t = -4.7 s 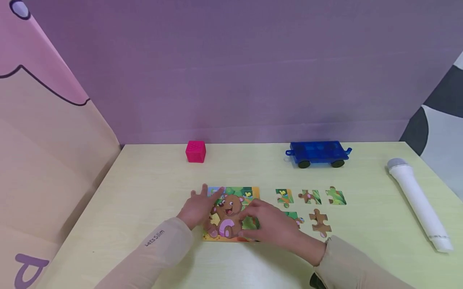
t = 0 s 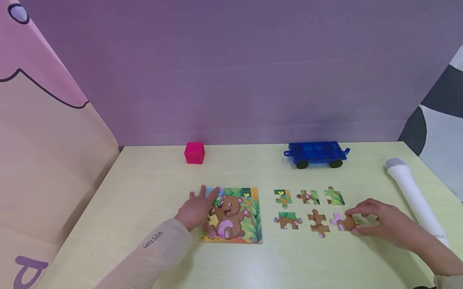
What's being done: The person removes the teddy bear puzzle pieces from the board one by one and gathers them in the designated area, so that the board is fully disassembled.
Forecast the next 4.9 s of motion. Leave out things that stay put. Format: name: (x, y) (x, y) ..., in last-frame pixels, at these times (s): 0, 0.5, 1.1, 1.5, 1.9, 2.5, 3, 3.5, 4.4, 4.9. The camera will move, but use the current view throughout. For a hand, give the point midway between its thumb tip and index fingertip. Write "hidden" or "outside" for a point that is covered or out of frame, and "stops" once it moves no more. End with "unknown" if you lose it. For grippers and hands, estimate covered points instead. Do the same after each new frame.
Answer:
right hand: (354, 221) (347, 217) (294, 209) (263, 207) (243, 206) (229, 208) (228, 208) (228, 200) (231, 199) (231, 204)

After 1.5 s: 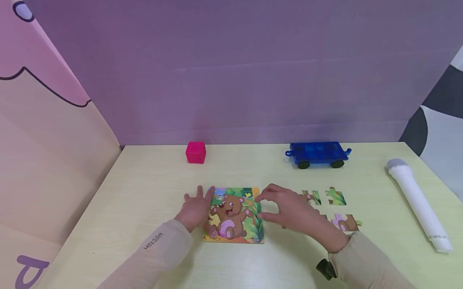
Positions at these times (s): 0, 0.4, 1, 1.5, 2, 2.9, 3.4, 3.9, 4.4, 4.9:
right hand: (265, 207) (245, 206) (230, 208) (230, 208) (230, 200) (232, 199) (233, 204) (232, 201) (233, 201) (239, 202)

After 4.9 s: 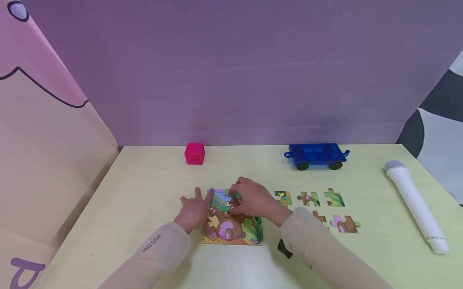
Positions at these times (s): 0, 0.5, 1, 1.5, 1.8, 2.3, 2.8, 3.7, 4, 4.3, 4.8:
puzzle corner piece with blue sky and greenery: (224, 205) (239, 210) (268, 216) (289, 234) (291, 243) (292, 246) (291, 248) (291, 248) hidden hidden hidden
right hand: (239, 203) (252, 208) (279, 215) (299, 232) (302, 241) (301, 245) (292, 228) (242, 217) (233, 218) stops

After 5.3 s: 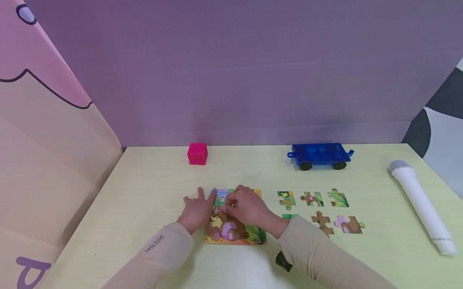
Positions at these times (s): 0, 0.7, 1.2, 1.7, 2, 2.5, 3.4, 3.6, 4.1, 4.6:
puzzle edge piece with brown bear arm: (221, 212) (222, 212) (223, 211) (224, 211) (224, 211) (225, 211) (225, 210) (225, 210) (229, 208) (255, 205)
right hand: (235, 209) (241, 205) (238, 210) (236, 211) (236, 210) (237, 210) (236, 210) (236, 210) (239, 207) (264, 205)

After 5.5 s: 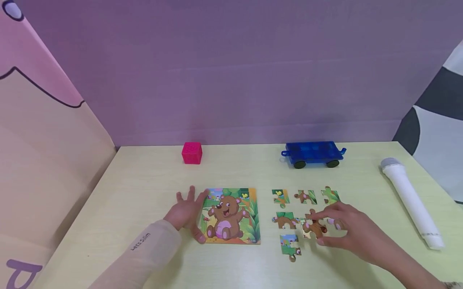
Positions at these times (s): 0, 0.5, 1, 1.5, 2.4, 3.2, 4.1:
puzzle edge piece with brown bear arm: (313, 228) (323, 248) stops
right hand: (319, 227) (331, 246) (333, 248) (307, 231) (236, 227) (224, 225) (232, 221)

